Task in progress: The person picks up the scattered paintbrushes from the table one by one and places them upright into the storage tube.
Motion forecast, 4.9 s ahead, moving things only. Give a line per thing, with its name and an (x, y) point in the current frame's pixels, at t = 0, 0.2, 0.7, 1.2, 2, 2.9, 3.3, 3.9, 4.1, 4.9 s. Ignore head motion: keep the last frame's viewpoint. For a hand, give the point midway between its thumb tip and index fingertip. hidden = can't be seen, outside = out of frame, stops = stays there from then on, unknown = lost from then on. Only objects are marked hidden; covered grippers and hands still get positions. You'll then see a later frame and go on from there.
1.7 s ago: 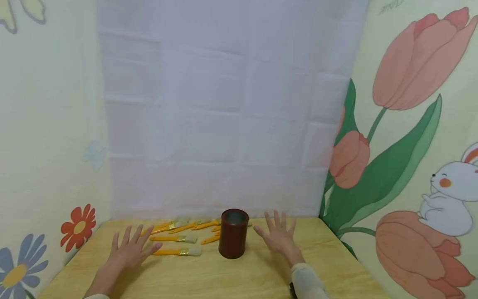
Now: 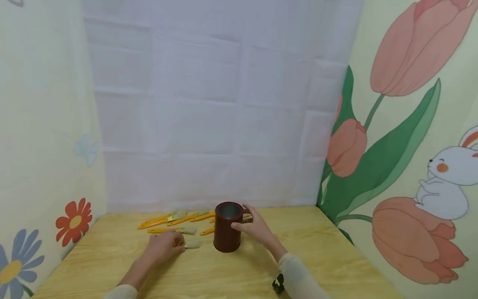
orange-handled paintbrush: (184, 245) (183, 245) (180, 237) (175, 227) (179, 223) (208, 194) (217, 202) (220, 211) stops
left hand: (178, 246) (176, 247) (173, 239) (167, 226) (171, 213) (195, 190) (204, 195) (209, 205) (209, 207) (210, 209)

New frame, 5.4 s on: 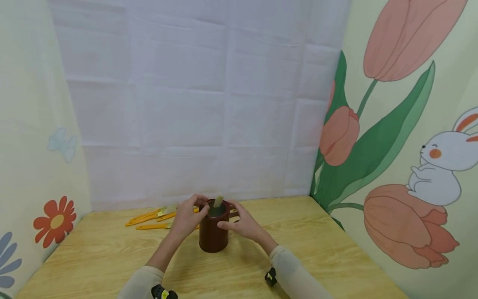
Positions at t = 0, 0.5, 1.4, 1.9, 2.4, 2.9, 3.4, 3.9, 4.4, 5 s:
orange-handled paintbrush: (160, 227) (160, 227) (160, 227) (172, 222) (170, 223) (166, 224) (166, 217) (177, 203) (192, 181) (213, 186)
left hand: (200, 204) (196, 199) (175, 208) (162, 221) (162, 226) (158, 226) (161, 219) (174, 202) (186, 178) (204, 184)

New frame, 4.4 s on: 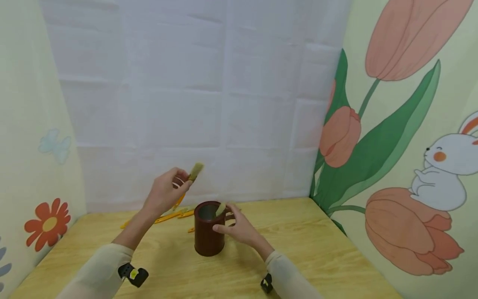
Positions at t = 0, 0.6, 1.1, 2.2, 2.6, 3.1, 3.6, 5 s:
orange-handled paintbrush: (185, 186) (207, 192) (208, 201) (204, 205) (215, 212) stops
left hand: (182, 181) (200, 188) (200, 197) (196, 204) (197, 204) (190, 200) (175, 203) (144, 221)

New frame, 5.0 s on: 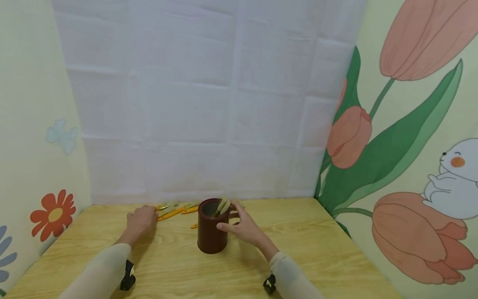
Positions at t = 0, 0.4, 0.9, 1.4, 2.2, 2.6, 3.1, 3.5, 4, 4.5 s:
orange-handled paintbrush: (155, 210) (155, 210) (157, 212) (166, 203) (197, 180) (214, 186) (214, 196) (210, 199) (207, 201) (217, 205)
left hand: (148, 215) (148, 216) (149, 213) (161, 197) (190, 177) (204, 183) (204, 193) (201, 197) (197, 201) (198, 204)

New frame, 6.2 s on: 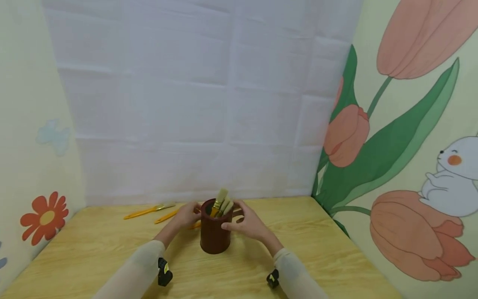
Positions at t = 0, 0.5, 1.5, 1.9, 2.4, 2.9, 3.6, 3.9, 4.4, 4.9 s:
orange-handled paintbrush: (198, 225) (199, 223) (200, 221) (199, 211) (197, 197) (193, 184) (199, 183) (205, 190) (211, 201) (211, 204)

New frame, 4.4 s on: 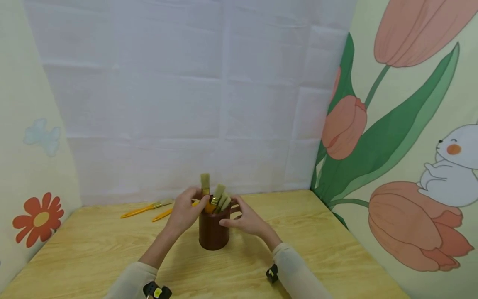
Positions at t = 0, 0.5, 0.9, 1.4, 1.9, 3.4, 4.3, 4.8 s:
left hand: (201, 196) (200, 199) (200, 201) (198, 196) (180, 194) (147, 206) (143, 213) (145, 203)

